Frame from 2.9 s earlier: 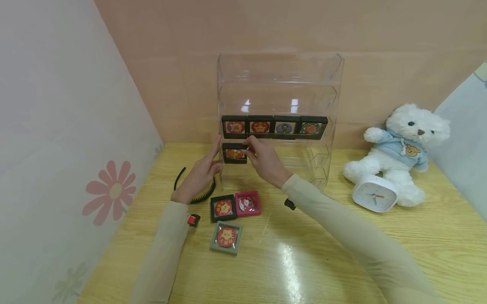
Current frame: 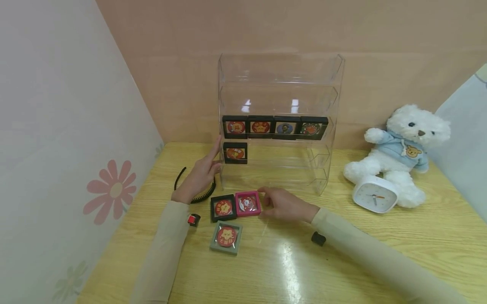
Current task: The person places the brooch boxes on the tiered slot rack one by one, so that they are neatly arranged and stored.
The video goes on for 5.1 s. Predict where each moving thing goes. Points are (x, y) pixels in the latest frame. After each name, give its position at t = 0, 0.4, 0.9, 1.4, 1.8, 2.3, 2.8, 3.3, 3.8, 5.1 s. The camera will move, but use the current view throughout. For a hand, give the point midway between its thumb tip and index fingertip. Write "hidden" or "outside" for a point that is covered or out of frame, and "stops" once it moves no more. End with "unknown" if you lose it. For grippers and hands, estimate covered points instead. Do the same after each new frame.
pink brooch box: (248, 203) (248, 203) (248, 203) (250, 204) (251, 204) (253, 205) (253, 203) (256, 191) (258, 175) (261, 151)
right hand: (263, 205) (261, 205) (260, 206) (262, 209) (264, 207) (266, 200) (266, 200) (270, 188) (274, 171) (276, 147)

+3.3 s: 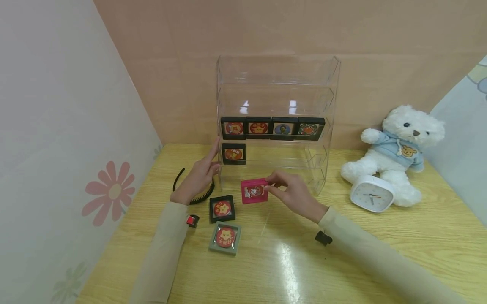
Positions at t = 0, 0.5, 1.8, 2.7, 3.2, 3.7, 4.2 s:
pink brooch box: (254, 191) (256, 175) (259, 152) stops
right hand: (269, 188) (272, 172) (274, 148) (271, 149) (271, 149) (276, 146) (274, 159)

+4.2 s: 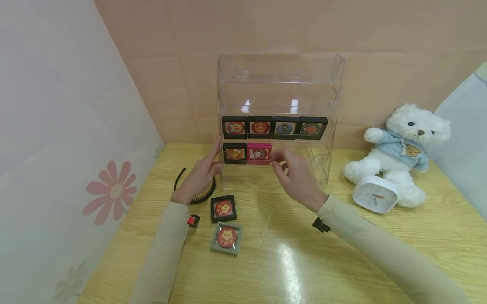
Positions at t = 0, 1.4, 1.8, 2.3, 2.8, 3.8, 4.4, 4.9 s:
right hand: (276, 159) (262, 234) (255, 242) (244, 244) (239, 244) (242, 240) (243, 235) (244, 235)

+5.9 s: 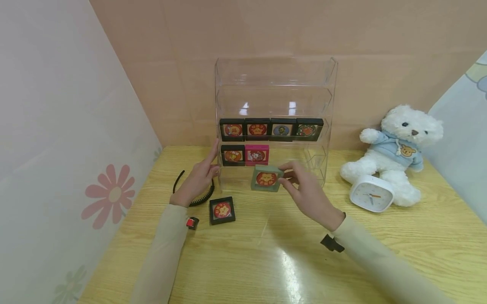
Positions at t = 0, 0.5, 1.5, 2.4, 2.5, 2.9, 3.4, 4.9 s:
pale green brooch box: (266, 179) (281, 158) (283, 152) (281, 156) stops
right hand: (282, 176) (298, 153) (298, 148) (296, 151) (296, 150) (291, 158) (268, 206) (237, 211)

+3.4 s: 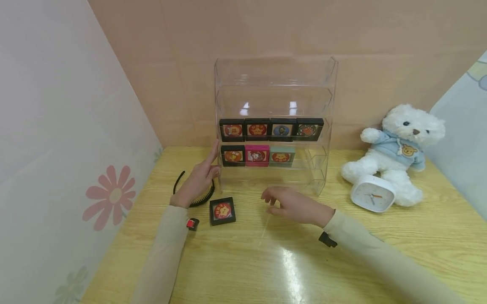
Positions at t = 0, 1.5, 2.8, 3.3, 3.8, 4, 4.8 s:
black box with red star brooch: (222, 211) (222, 211) (226, 211) (228, 213) (233, 217) (239, 216) (285, 176)
right hand: (268, 206) (237, 211) (235, 212) (238, 211) (243, 212) (250, 211) (305, 172)

